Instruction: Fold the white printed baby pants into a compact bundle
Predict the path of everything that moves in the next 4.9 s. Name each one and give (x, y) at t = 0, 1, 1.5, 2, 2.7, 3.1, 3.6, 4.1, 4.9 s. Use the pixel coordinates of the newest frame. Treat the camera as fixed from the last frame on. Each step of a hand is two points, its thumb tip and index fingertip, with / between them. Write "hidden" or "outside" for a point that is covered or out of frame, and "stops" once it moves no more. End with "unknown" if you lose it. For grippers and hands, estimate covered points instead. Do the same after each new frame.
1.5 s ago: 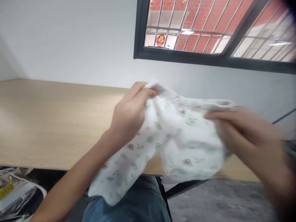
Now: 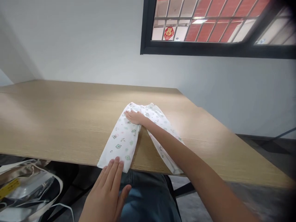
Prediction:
white printed baby pants: (141, 126) (145, 126) (144, 129) (124, 136) (139, 136) (140, 139) (140, 137) (139, 161) (138, 144)
left hand: (128, 184)/(124, 163) (199, 178)/(193, 173) (168, 161)/(172, 146) (108, 160)/(112, 155) (156, 166)/(152, 148) (129, 174)/(148, 166) (127, 167)/(139, 165) (123, 153)/(132, 143) (150, 124)/(154, 121)
right hand: (127, 115)/(123, 114) (160, 113)/(157, 107) (156, 101)/(153, 102) (127, 110)/(126, 114) (137, 117)/(135, 113) (135, 122)/(134, 119) (152, 178)/(145, 167) (156, 160)/(144, 148) (136, 181)/(132, 156)

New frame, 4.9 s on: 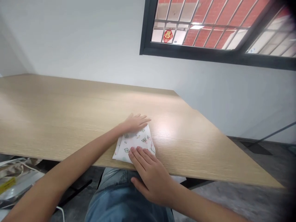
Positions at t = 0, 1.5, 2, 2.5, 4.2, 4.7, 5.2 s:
white printed baby pants: (134, 143) (138, 148) (138, 145) (134, 146) hidden hidden hidden
white printed baby pants: hidden hidden hidden hidden (219, 218) (246, 206) (157, 139)
left hand: (147, 124)/(151, 121) (136, 137)/(136, 125) (124, 134)/(123, 127) (130, 145)/(125, 151) outside (224, 181)/(231, 179) (135, 103)/(140, 106)
right hand: (132, 180)/(128, 155) (141, 140)/(138, 130) (163, 170)/(159, 177) (142, 143)/(142, 142) (210, 194)/(205, 187) unknown

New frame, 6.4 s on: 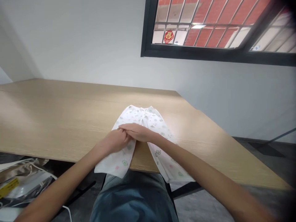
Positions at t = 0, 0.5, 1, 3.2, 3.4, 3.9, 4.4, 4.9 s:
white printed baby pants: (143, 128) (141, 128) (142, 128) (146, 139) (147, 142) (146, 140) (146, 162) (143, 144)
left hand: (130, 137)/(130, 133) (128, 173)/(125, 162) (199, 179)/(185, 153) (151, 165)/(151, 148) (137, 186)/(151, 170) (135, 164)/(143, 161) (132, 158)/(133, 151) (133, 125)/(137, 120)
right hand: (129, 128)/(120, 127) (134, 114)/(130, 112) (150, 123)/(145, 119) (140, 118)/(135, 114) (138, 117)/(136, 116) (162, 174)/(154, 168) (165, 150)/(151, 139) (146, 130)/(140, 128)

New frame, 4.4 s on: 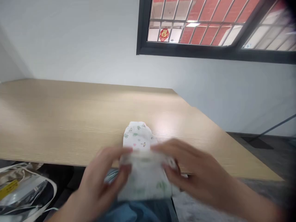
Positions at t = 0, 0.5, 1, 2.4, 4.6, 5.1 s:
white printed baby pants: (142, 162) (140, 143) (140, 145) (140, 146) hidden hidden
white printed baby pants: hidden hidden hidden hidden (223, 217) (241, 203)
left hand: (128, 158)/(129, 151) (129, 124)/(134, 119) (149, 118)/(150, 118) (137, 145)/(138, 132) outside (215, 174)/(241, 182)
right hand: (161, 148)/(147, 138) (143, 128)/(137, 127) (143, 187)/(135, 164) (146, 141)/(144, 132) unknown

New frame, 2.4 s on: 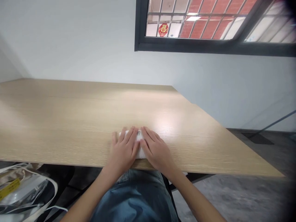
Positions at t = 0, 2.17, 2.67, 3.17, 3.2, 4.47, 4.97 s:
white printed baby pants: hidden (224, 214) (242, 202) (161, 132) (151, 135) (138, 126) (137, 127)
left hand: (135, 144)/(137, 131) outside (215, 172)/(242, 180) (132, 94)/(145, 96) (126, 99)/(138, 100) (122, 149)/(124, 139) (120, 160)/(122, 156)

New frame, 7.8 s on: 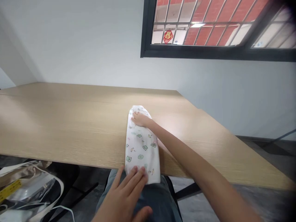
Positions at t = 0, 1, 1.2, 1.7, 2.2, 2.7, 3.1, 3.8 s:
white printed baby pants: (142, 143) (140, 164) (142, 147) (139, 137) (139, 142) (145, 168) (145, 150) (149, 150)
left hand: (146, 200)/(149, 175) (121, 170)/(122, 175) (128, 122)/(126, 133) (143, 141)/(147, 130) (143, 130)/(147, 121) (124, 182)/(136, 172) (132, 141)/(128, 128) (140, 132)/(139, 125)
right hand: (132, 118)/(132, 117) (161, 175)/(143, 166) (147, 123)/(138, 117) (143, 138)/(138, 136) (151, 163)/(142, 150) (169, 182)/(152, 166) (157, 139)/(154, 133) (159, 169)/(155, 173)

